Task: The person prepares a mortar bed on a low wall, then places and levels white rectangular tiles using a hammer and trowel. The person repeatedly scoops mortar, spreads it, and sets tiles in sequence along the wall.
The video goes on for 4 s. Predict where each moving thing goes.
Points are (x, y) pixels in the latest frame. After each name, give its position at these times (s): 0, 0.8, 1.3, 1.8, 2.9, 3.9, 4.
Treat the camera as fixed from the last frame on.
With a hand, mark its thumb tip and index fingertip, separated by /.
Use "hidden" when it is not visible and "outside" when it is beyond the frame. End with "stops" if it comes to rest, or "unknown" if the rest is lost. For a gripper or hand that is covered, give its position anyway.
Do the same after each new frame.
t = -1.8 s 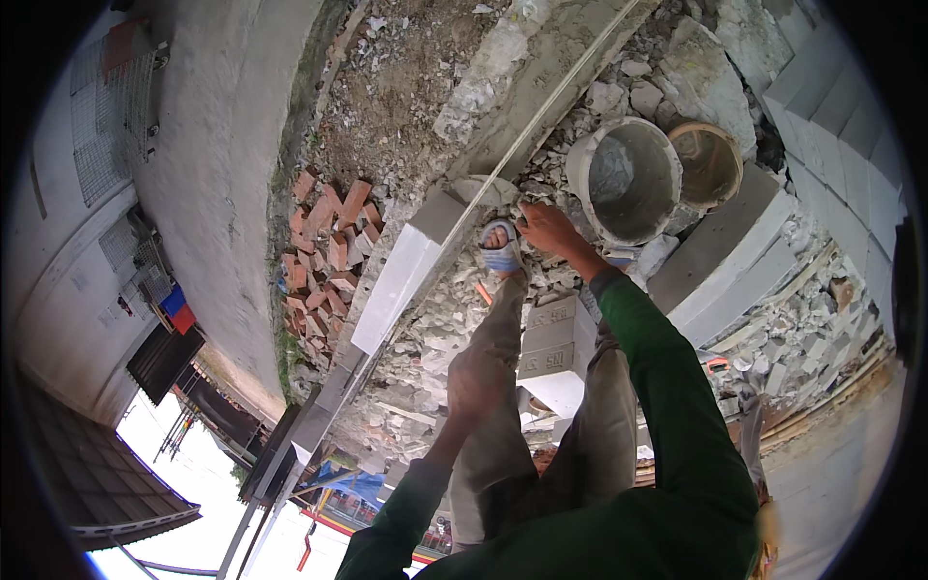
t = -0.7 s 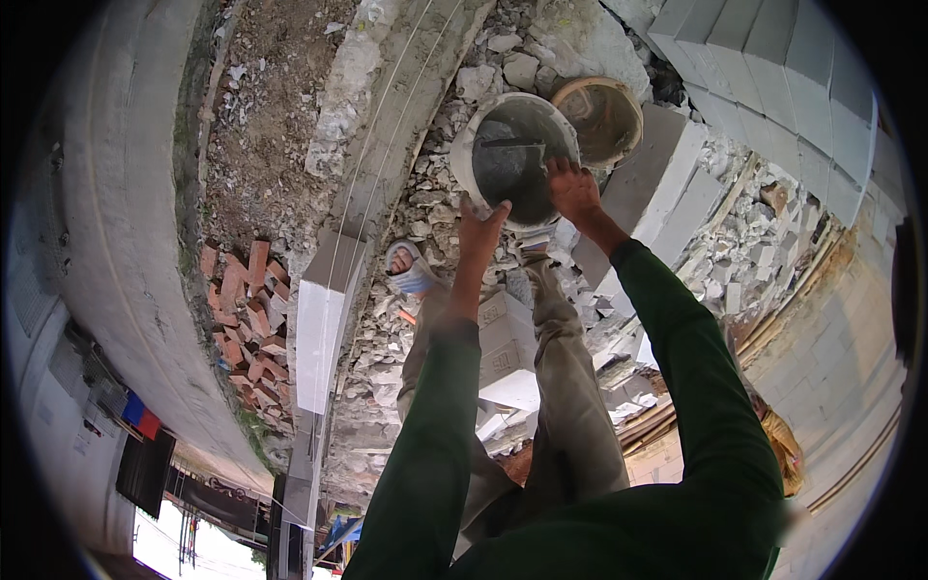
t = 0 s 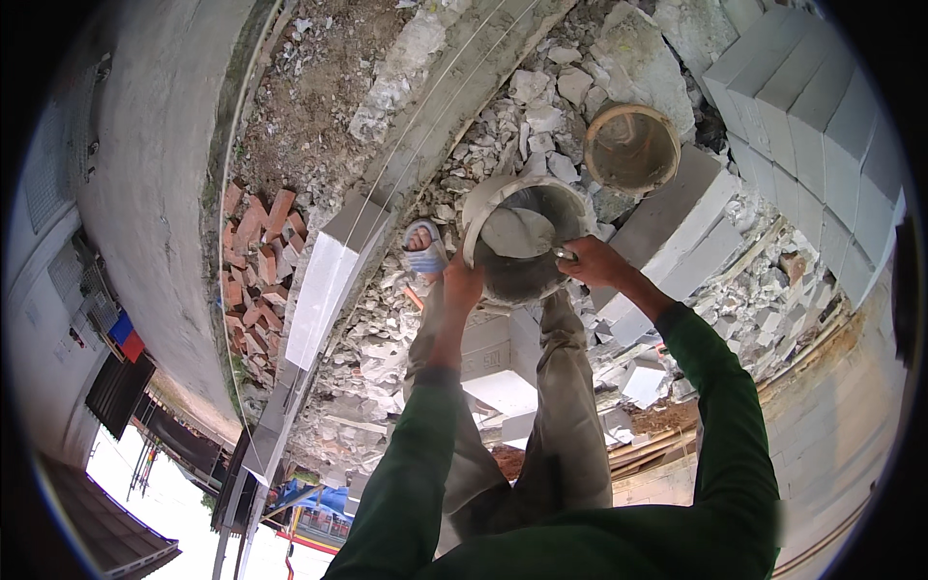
green-handled trowel: (523, 236) (442, 135) (507, 44) (435, 171) (556, 186) (387, 256) (400, 261)
grey mortar bucket: (525, 236) (494, 268) (486, 265) (484, 264) (556, 166) stops
left hand: (478, 264)/(465, 231) (467, 304)/(459, 295) (461, 309)/(445, 295) (460, 307)/(451, 296) (507, 208)/(497, 180) (427, 378)/(416, 362) (426, 377)/(416, 361)
right hand: (561, 268)/(565, 253) (466, 162)/(480, 157) (524, 77)/(538, 78) (462, 188)/(478, 185) (561, 229)/(570, 232) (402, 305)/(409, 290) (416, 310)/(423, 294)

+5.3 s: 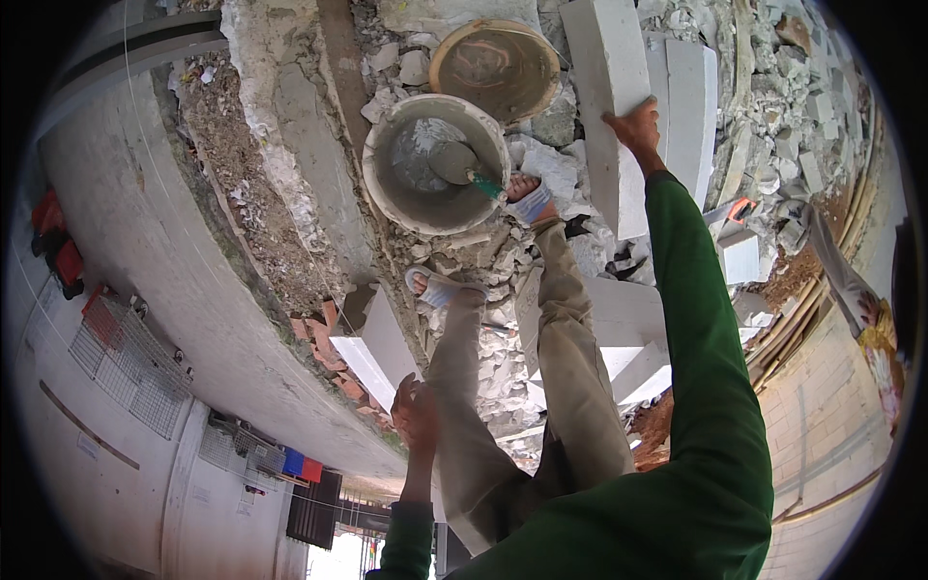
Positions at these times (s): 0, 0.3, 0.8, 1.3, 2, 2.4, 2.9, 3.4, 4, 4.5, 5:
long white block: (615, 113) (627, 146) (646, 352) (153, 526) (208, 311) (285, 231) (316, 219) stops
left hand: (422, 387)/(411, 377) (420, 388)/(406, 381) (448, 418)/(416, 404) (458, 383)/(415, 371) (447, 402)/(408, 391) (443, 416)/(393, 403) (426, 429)/(384, 415) (448, 425)/(403, 411) (440, 404)/(421, 395) (456, 400)/(440, 393) (470, 394)/(479, 380)
right hand: (603, 119)/(655, 102) (625, 174)/(673, 152) (680, 439)/(765, 349) unknown

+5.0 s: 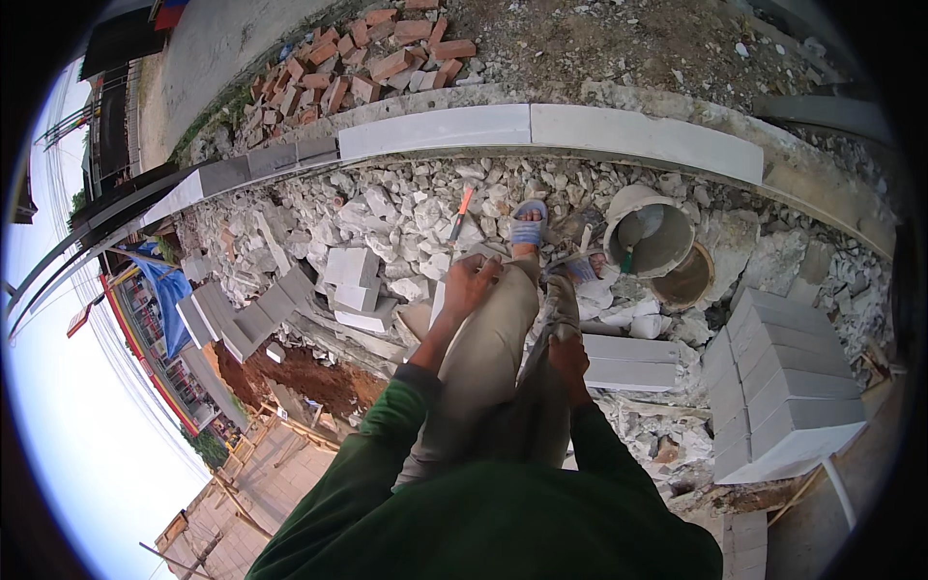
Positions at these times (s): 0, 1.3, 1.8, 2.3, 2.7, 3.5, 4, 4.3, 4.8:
grey mortar bucket: (648, 235) (648, 235) (648, 235) (648, 235) (652, 234) (639, 348) (626, 337) (612, 321) (612, 321)
orange-handled hammer: (461, 212) (476, 222) (596, 291) (593, 266) (629, 276) (623, 393) (631, 377) (640, 345) (667, 204)
left hand: (495, 264)/(494, 263) (464, 237)/(460, 228) (539, 300)/(547, 291) (454, 282)/(450, 267) (450, 264)/(451, 251) (522, 222)/(524, 203) (546, 210)/(549, 193) (734, 384)/(717, 371) (739, 151)/(750, 133)
right hand: (549, 337)/(572, 342) (557, 327)/(580, 327) (595, 281)/(589, 279) (606, 264)/(604, 260) (640, 272)/(636, 268) (627, 384)/(623, 384) (634, 367)/(632, 362) (638, 338)/(628, 332) (667, 202)/(659, 198)

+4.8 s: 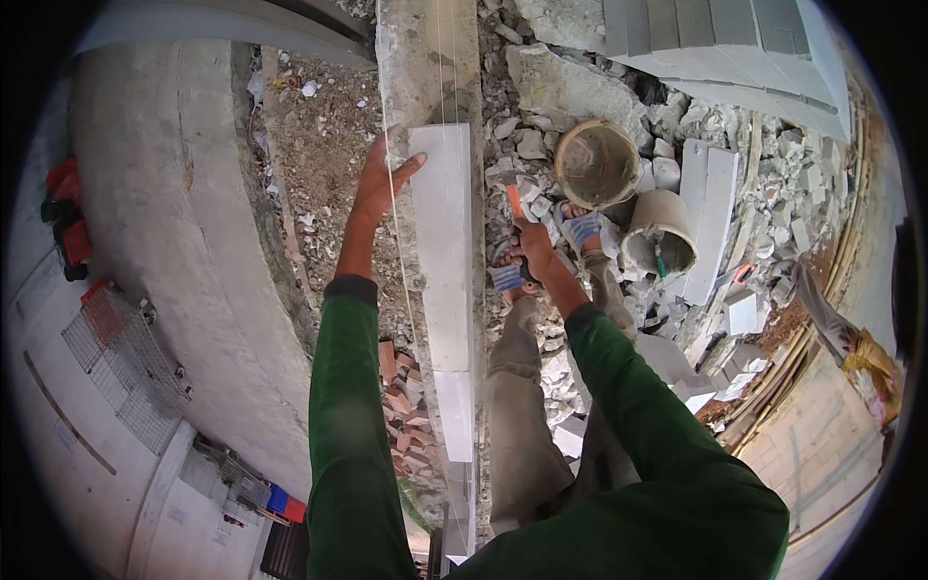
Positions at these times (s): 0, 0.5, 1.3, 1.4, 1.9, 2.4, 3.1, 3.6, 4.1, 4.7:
orange-handled hammer: (519, 217) (518, 208) (503, 257) (489, 263) (486, 278) (488, 285) (487, 233) (491, 273) (493, 291) (518, 206)
left hand: (424, 158)/(395, 128) (450, 150)/(422, 123) (450, 150)/(424, 123) (453, 148)/(423, 119) (452, 282)/(415, 247) stops
right hand: (517, 219)/(513, 234) (518, 202)/(512, 217) (502, 247)/(496, 266) (491, 262)/(489, 279) (497, 271)/(488, 282) (495, 286)/(493, 297) (492, 232)/(492, 251) (496, 273)/(495, 289) (498, 288)/(496, 301) (509, 205)/(505, 220)

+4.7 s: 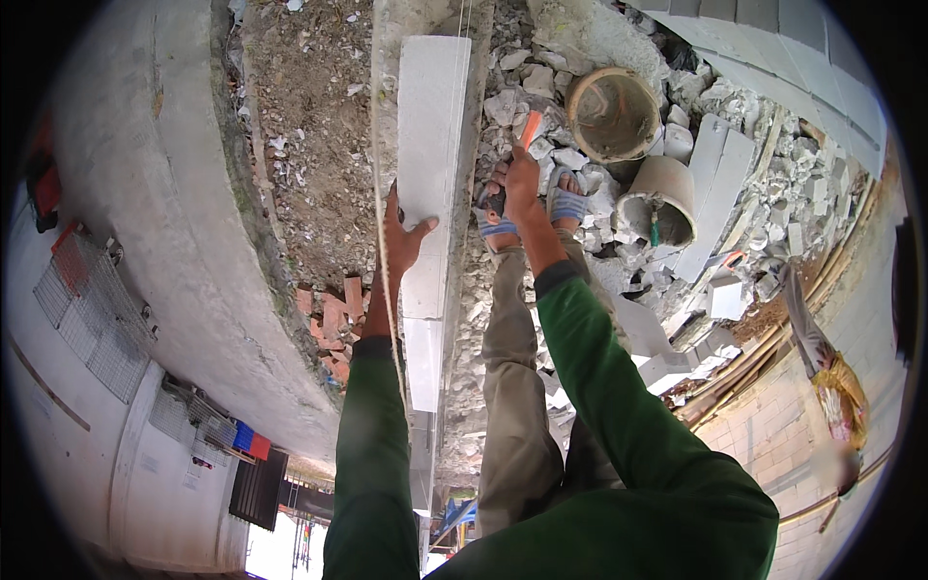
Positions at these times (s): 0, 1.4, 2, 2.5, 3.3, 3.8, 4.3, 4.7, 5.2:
long white block: (429, 174) (447, 153) (447, 153) (442, 166) (466, 150) (462, 164) (462, 193) (543, 232) (657, 252)
orange-handled hammer: (523, 142) (598, 241) (552, 129) (526, 99) stops
left hand: (436, 219)/(396, 182) (381, 210)/(342, 189) (550, 380)/(517, 371) (435, 247)/(400, 244) (463, 268)/(404, 263) (458, 268)/(419, 269) (471, 311)/(408, 313) (486, 370)/(427, 366) (534, 351)/(510, 301)
right hand: (510, 141)/(502, 157) (607, 270)/(614, 258) (559, 179)/(566, 174) (588, 342)/(597, 326) (480, 188)/(444, 161) (460, 145)/(413, 170) (469, 137)/(417, 161) (616, 250)/(526, 263) (754, 302)/(736, 255)

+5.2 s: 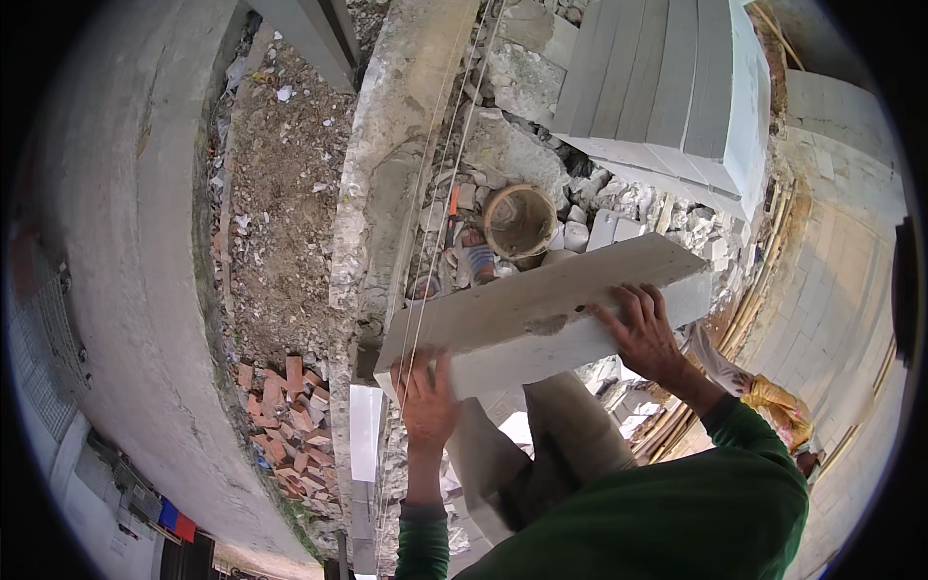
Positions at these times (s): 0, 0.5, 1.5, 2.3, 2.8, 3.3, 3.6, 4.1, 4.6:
brown bucket: (519, 222) (519, 222) (519, 222) (513, 216) (590, 398) outside outside (442, 562) (434, 545)
long white block: (544, 315) (584, 275) (571, 186) stops
left hand: (461, 390)/(443, 350) (530, 270)/(567, 235) (488, 259)/(484, 234) (418, 416)/(393, 399) (394, 373)/(387, 353) (515, 188)/(500, 174) (564, 274)/(561, 266) (523, 397)/(524, 386) (528, 460)/(537, 450)
right hand: (617, 333)/(592, 303) (644, 318)/(651, 277) (591, 292)/(599, 280) (505, 230)/(490, 233) (550, 410)/(539, 407) (435, 575)/(423, 571) (405, 578)/(397, 574) (418, 551)/(411, 548) (411, 545)/(405, 541)

